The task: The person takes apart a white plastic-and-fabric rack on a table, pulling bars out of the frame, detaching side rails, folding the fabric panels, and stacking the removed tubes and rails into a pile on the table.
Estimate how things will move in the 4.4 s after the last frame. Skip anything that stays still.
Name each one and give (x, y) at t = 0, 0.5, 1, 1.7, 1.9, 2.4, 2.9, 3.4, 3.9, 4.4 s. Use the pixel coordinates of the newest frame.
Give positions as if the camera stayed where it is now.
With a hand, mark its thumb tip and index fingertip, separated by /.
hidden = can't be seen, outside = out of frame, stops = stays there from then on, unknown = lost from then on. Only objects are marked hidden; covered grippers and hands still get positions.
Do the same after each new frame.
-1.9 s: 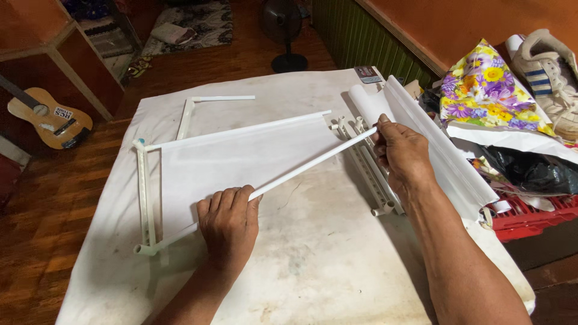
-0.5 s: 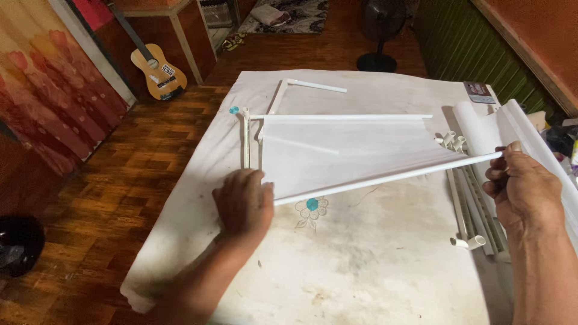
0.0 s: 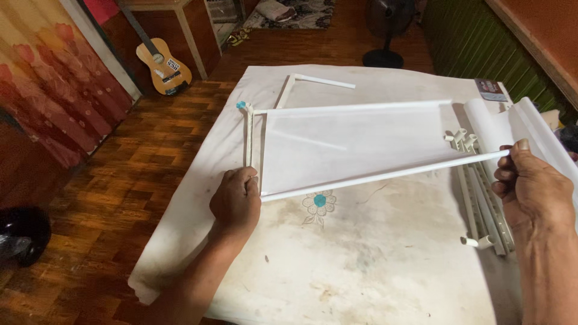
white fabric panel: (354, 146) (358, 142) (355, 146) (355, 145) (351, 150) (352, 153) (349, 149) (355, 140) (354, 145) (353, 162)
long white tube: (384, 176) (385, 177) (385, 173) (383, 179) (376, 182) (375, 184) (370, 178) (378, 178) (374, 183) (367, 206)
long white tube: (354, 107) (356, 104) (349, 108) (352, 102) (344, 109) (348, 113) (349, 116) (352, 101) (356, 108) (347, 118)
left hand: (250, 180)/(254, 174) (250, 180)/(256, 176) (251, 179)/(255, 176) (251, 180)/(256, 176) (250, 178)/(253, 175) (250, 182)/(240, 173) (242, 179)/(239, 183) (244, 180)/(239, 179) (247, 179)/(240, 186) (244, 177)/(238, 173)
right hand: (522, 144)/(507, 153) (515, 145)/(502, 154) (521, 142)/(507, 149) (510, 148)/(497, 163) (502, 151)/(498, 167) (507, 150)/(496, 169) (523, 139)/(505, 171) (517, 149)/(509, 170) (499, 163)/(503, 166) (272, 210)/(284, 195)

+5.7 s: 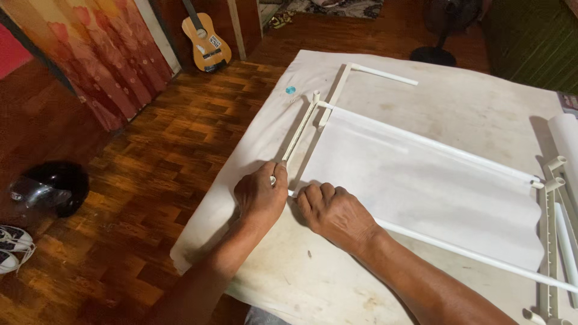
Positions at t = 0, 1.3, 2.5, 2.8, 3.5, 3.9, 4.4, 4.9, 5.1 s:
white fabric panel: (420, 185) (426, 193) (438, 205) (442, 210) (437, 211) (437, 209) (439, 210) stops
cream plastic side rail: (297, 135) (302, 137) (317, 123) (308, 126) (294, 133) (316, 138) (309, 126) (308, 126) (319, 125)
long white tube: (420, 238) (422, 239) (432, 248) (440, 251) (438, 250) (442, 251) (450, 253) (449, 256) (451, 257)
long white tube: (426, 142) (432, 149) (442, 168) stops
left hand: (282, 165)/(279, 177) (288, 168)/(285, 177) (300, 180)/(298, 178) (296, 195)/(301, 178) (303, 174)/(301, 174) (311, 159)/(300, 181) (306, 159)/(295, 173) (308, 164)/(296, 171) (314, 166)/(299, 171)
right hand: (327, 203)/(316, 191) (327, 206)/(317, 191) (326, 211)/(333, 204) (321, 208)/(339, 209) (317, 207)/(337, 209) (321, 210)/(340, 210) stops

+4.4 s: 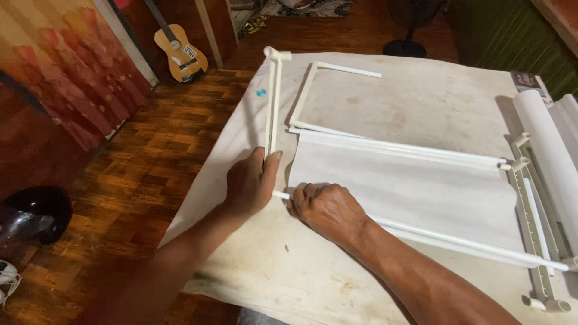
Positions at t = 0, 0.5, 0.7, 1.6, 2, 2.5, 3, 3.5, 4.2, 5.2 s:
white fabric panel: (404, 191) (406, 195) (406, 194) (403, 194) (404, 195) (400, 190) (400, 190) (418, 190) (389, 189) (339, 157)
cream plastic side rail: (273, 122) (273, 122) (283, 120) (254, 132) (288, 141) (291, 138) (294, 120) stops
long white tube: (415, 230) (416, 234) (417, 234) (411, 234) (415, 235) (406, 230) (423, 231) (409, 225) (400, 227) (328, 174)
long white tube: (397, 147) (397, 147) (397, 147) (397, 147) (397, 147) (397, 147) (397, 147) (397, 147) (394, 152) (354, 145)
left hand: (277, 154)/(268, 169) (279, 159)/(269, 168) (285, 161)/(271, 167) (258, 157)/(249, 171) (281, 142)/(275, 165) (270, 145)/(273, 161) (277, 146)/(273, 162) (326, 187)/(320, 170) (346, 219)/(337, 210) (293, 163)/(286, 154)
right hand: (290, 201)/(313, 202) (292, 201)/(314, 204) (293, 201)/(314, 202) (291, 202)/(309, 199) (290, 204)/(310, 203) (300, 204)/(309, 195) (323, 217)/(336, 197) (359, 174)/(360, 165) (415, 157)/(410, 142) (359, 176)/(373, 150)

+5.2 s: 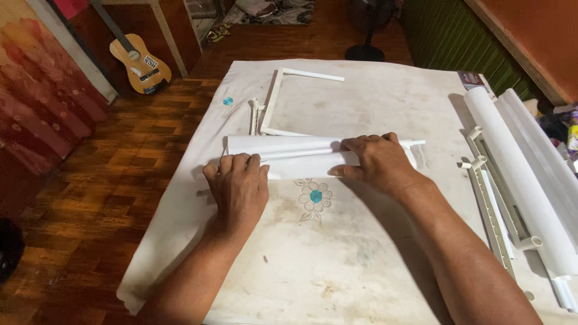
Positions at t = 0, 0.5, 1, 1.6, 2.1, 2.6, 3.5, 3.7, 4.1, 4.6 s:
white fabric panel: (312, 158) (293, 152) (294, 148) (286, 149) (286, 150) (266, 148) (267, 158) (263, 159) (264, 160) (266, 164)
long white tube: (303, 176) (281, 170) (287, 163) (278, 163) (280, 164) (260, 160) (262, 166) (258, 167) (259, 166) (263, 166)
long white tube: (325, 147) (312, 152) (312, 146) (294, 147) (293, 149) (272, 147) (307, 157) (325, 155) (356, 149) (379, 146)
left hand: (266, 168)/(257, 159) (304, 182)/(313, 160) (307, 170)/(308, 156) (299, 171)/(300, 155) (301, 169)/(300, 149) (302, 172)/(305, 148) (298, 169)/(303, 151) stops
right hand: (333, 176)/(344, 148) (314, 176)/(320, 164) (387, 146)/(389, 142) (391, 162)/(381, 150) (386, 167)/(380, 157) (371, 169)/(366, 157) (418, 157)/(413, 154) (404, 157)/(404, 135) (432, 145)/(430, 131) (426, 144)/(426, 132)

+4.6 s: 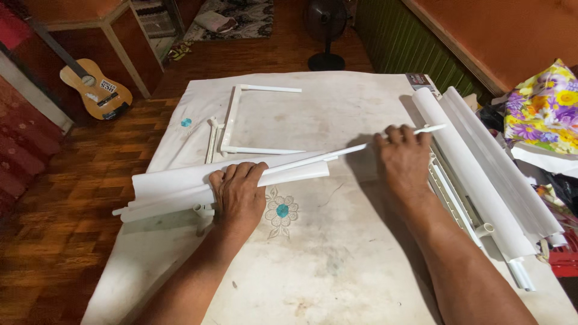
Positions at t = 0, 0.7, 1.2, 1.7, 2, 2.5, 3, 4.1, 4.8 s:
long white tube: (226, 185) (224, 185) (217, 189) (213, 189) (213, 189) (228, 183) (246, 178) (333, 159) (458, 127)
long white tube: (336, 153) (398, 136) (466, 112) (444, 133) (435, 146) (417, 156) stops
right hand: (382, 146)/(381, 135) (434, 131)/(434, 124) (506, 128)/(500, 118) (443, 135)/(451, 141) (438, 148)/(448, 158) (346, 169)/(345, 157) (363, 163)/(355, 149) (357, 161)/(350, 149) (478, 135)/(471, 129)

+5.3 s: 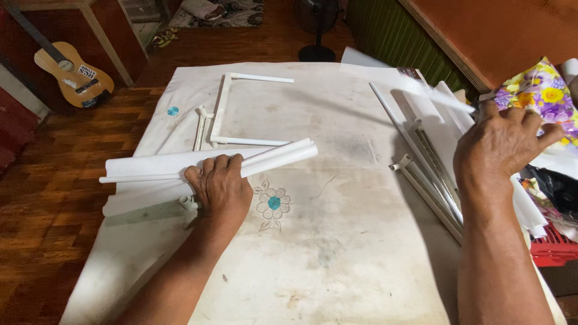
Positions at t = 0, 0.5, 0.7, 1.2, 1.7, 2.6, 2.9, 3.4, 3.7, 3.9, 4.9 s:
white fabric panel: (208, 173) (215, 173) (221, 171) (242, 176) (270, 164) (471, 147) (460, 136) stops
long white tube: (456, 104) (438, 137) (431, 143) (417, 147) stops
U-shaped white plastic frame: (221, 107) (221, 107) (221, 107) (221, 107) (221, 107) (221, 107) (221, 107) (221, 107) (221, 107) (219, 105) (247, 135)
left hand: (237, 178)/(239, 161) (244, 181)/(247, 162) (248, 182)/(253, 164) (265, 185)/(277, 176) (276, 174)/(272, 150) (278, 187)/(268, 171) (277, 186)/(267, 171) (276, 186)/(266, 170) (272, 181)/(266, 166) (263, 178)/(258, 167) (251, 154)/(241, 150)
right hand: (488, 133)/(487, 122) (422, 131)/(434, 136) (431, 138)/(439, 144) (277, 209)/(287, 164) (311, 176)/(321, 168) (480, 182)/(489, 164) (503, 174)/(536, 159) (376, 190)/(391, 169) (287, 176)/(290, 152) (267, 150)/(266, 124) (302, 182)/(298, 163)

